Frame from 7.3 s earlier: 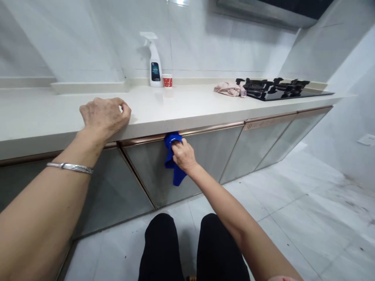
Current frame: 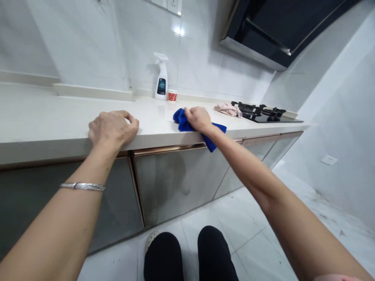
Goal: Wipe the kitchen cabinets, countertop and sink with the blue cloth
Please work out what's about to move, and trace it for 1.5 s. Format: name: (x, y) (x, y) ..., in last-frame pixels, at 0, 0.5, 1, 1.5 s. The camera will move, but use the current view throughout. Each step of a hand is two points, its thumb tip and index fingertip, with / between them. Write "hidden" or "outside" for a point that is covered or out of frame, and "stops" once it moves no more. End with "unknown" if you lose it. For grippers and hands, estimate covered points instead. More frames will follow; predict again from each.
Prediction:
blue cloth: (196, 126) (186, 129) (217, 164) (204, 163)
right hand: (184, 105)/(187, 117) (170, 124)/(172, 124) (220, 151)/(223, 153) (205, 152)/(204, 142)

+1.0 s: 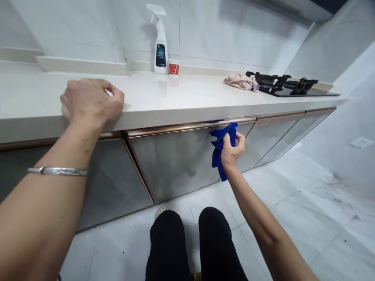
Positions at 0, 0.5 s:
blue cloth: (222, 147) (206, 146)
right hand: (227, 132)/(230, 134) (208, 133)/(207, 121)

